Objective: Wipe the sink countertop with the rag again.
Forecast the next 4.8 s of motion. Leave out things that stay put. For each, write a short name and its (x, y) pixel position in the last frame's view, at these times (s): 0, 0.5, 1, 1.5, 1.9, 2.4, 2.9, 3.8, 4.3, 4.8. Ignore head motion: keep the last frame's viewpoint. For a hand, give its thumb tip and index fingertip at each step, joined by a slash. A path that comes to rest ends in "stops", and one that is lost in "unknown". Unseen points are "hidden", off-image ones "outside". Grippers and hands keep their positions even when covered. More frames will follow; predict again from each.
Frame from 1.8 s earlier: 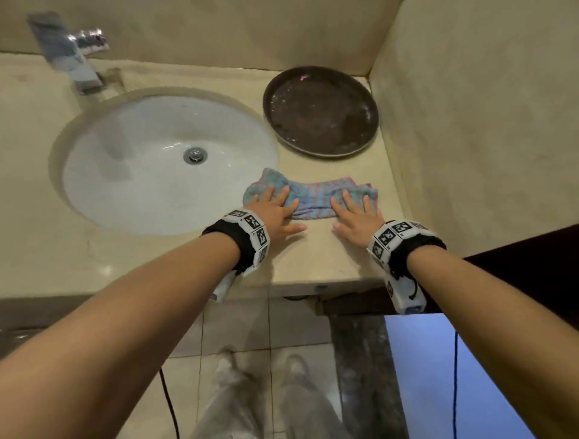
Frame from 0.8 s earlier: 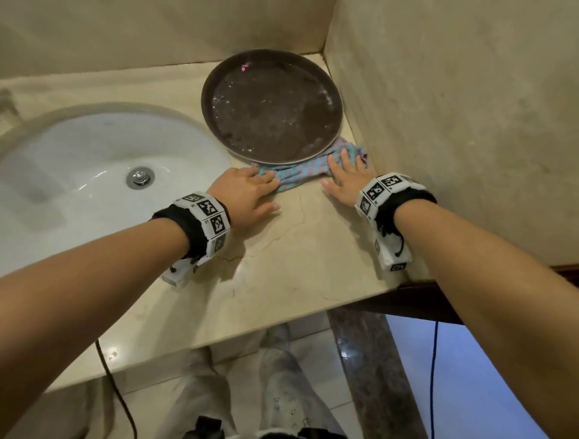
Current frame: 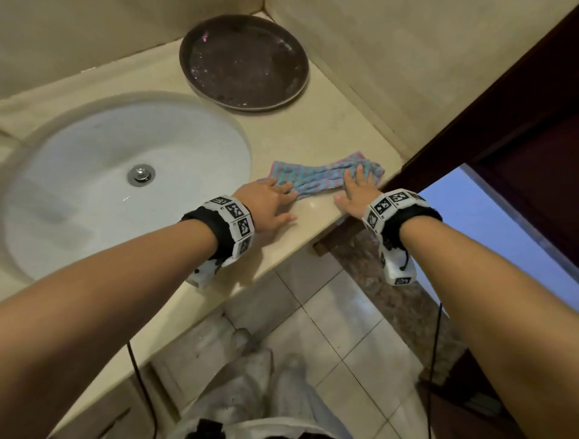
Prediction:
blue and pink striped rag: (324, 177) (276, 242) (165, 311) (104, 284) (110, 208) (107, 82) (127, 81) (60, 95) (98, 80) (128, 82)
left hand: (298, 212)/(299, 188) (249, 294)/(251, 261) (134, 381)/(134, 341) (75, 312)/(86, 296) (49, 214)/(61, 199) (65, 94)/(72, 89) (127, 102)/(116, 88) (54, 106)/(40, 97) (91, 92)/(80, 81) (109, 115)/(111, 85)
right hand: (335, 196)/(348, 171) (291, 258)/(303, 224) (196, 325)/(202, 279) (142, 273)/(169, 262) (130, 185)/(165, 196) (128, 53)/(149, 69) (152, 82)/(148, 73) (101, 106)/(75, 89) (150, 88)/(125, 71) (172, 79)/(164, 84)

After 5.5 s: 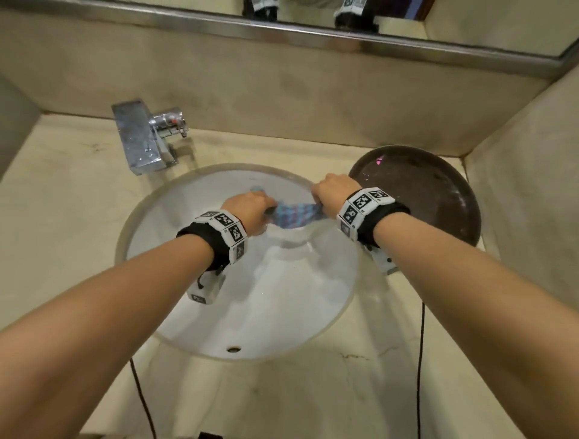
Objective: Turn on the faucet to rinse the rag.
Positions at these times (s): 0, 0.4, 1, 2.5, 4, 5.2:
blue and pink striped rag: (294, 215) (236, 200) (149, 229) (169, 213) (183, 208) (187, 204)
left hand: (266, 214)/(271, 207) (215, 204)/(214, 195) (144, 201)/(150, 204) (156, 190)/(163, 182) (164, 206)/(166, 197) (166, 188)/(172, 176)
right hand: (324, 200)/(318, 197) (268, 186)/(261, 178) (193, 155)/(174, 139) (213, 162)/(189, 132) (199, 206)/(204, 195) (188, 182)/(188, 190)

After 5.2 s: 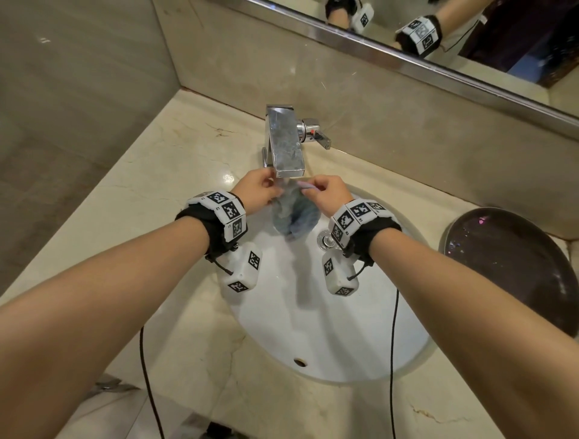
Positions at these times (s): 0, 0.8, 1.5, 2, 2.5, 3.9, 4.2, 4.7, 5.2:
blue and pink striped rag: (293, 210) (287, 216) (277, 214) (275, 217) (273, 220) (276, 220) (272, 220) (272, 223) (277, 220)
left hand: (281, 190)/(286, 179) (273, 210)/(275, 196) (269, 191)/(272, 197) (270, 204)/(266, 194) (258, 185)/(263, 190) (270, 198)/(272, 203) (266, 191)/(273, 189) (281, 207)/(275, 194) (272, 193)/(268, 193)
right hand: (301, 190)/(299, 198) (290, 192)/(291, 197) (290, 194)/(286, 189) (274, 198)/(279, 190) (284, 207)/(290, 208) (286, 201)/(285, 189) (297, 201)/(305, 204) (282, 195)/(279, 181) (291, 205)/(291, 197)

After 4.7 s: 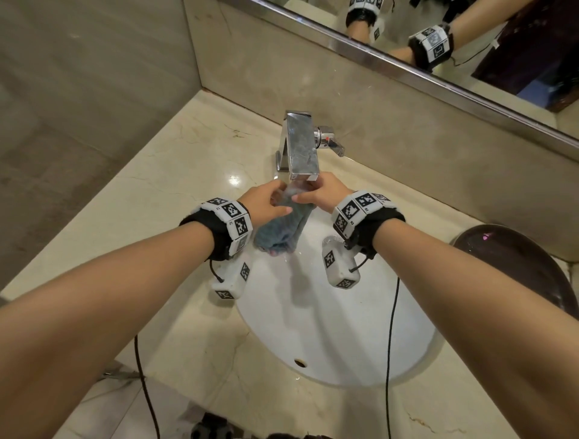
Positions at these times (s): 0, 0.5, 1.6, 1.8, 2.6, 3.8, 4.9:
left hand: (292, 209)/(287, 196) (284, 194)/(282, 195) (274, 206)/(282, 188) (281, 211)/(280, 205) (283, 209)/(281, 206) (276, 186)/(279, 188) (271, 199)/(274, 195)
right hand: (294, 197)/(292, 184) (302, 208)/(301, 200) (292, 204)/(289, 195) (295, 206)/(293, 198) (289, 204)/(294, 199) (309, 205)/(311, 201) (304, 196)/(296, 193)

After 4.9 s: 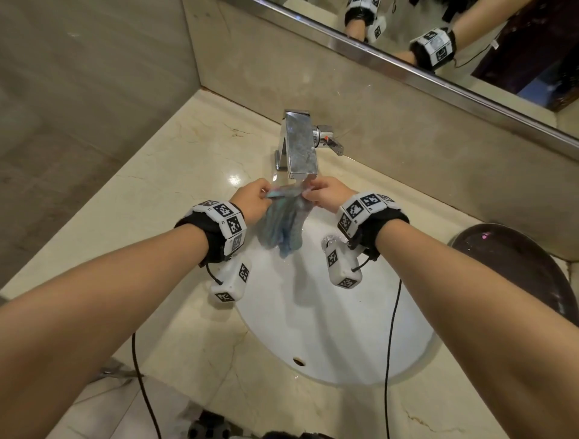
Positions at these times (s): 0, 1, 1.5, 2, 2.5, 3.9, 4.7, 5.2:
left hand: (270, 198)/(273, 194) (279, 195)/(276, 193) (292, 203)/(288, 194) (289, 197)/(287, 192) (293, 208)/(285, 199) (284, 190)/(284, 189) (288, 198)/(294, 190) (277, 188)/(273, 187)
right hand: (303, 195)/(295, 192) (305, 198)/(305, 199) (299, 198)/(298, 193) (300, 206)/(305, 204) (295, 197)/(295, 185) (304, 216)/(311, 211) (308, 196)/(321, 197) (291, 212)/(301, 207)

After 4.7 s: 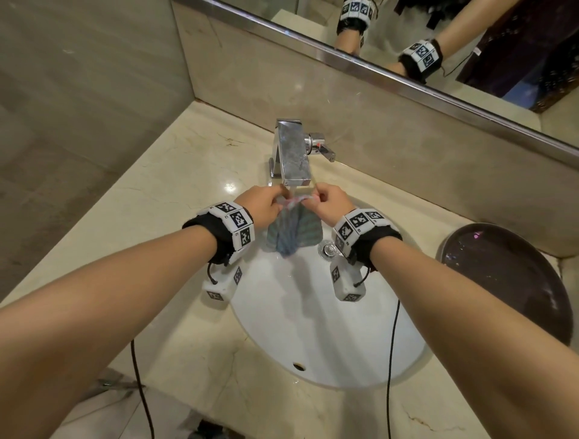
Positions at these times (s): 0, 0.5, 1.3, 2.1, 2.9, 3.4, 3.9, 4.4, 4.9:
blue and pink striped rag: (291, 225) (279, 227) (279, 228) (279, 225) (289, 226) (288, 227) (287, 228) (286, 226) (283, 223)
left hand: (283, 204)/(289, 196) (272, 195)/(268, 194) (278, 200)/(277, 198) (275, 195)/(272, 193) (278, 202)/(278, 201) (265, 203)/(279, 197) (280, 200)/(283, 200) (285, 221)/(276, 206) (280, 199)/(282, 201)
right hand: (303, 202)/(315, 202) (286, 218)/(296, 213) (300, 223)/(300, 211) (283, 217)/(284, 202) (285, 207)/(286, 192) (302, 211)/(298, 208) (298, 219)/(298, 212) (287, 204)/(287, 200) (298, 215)/(297, 211)

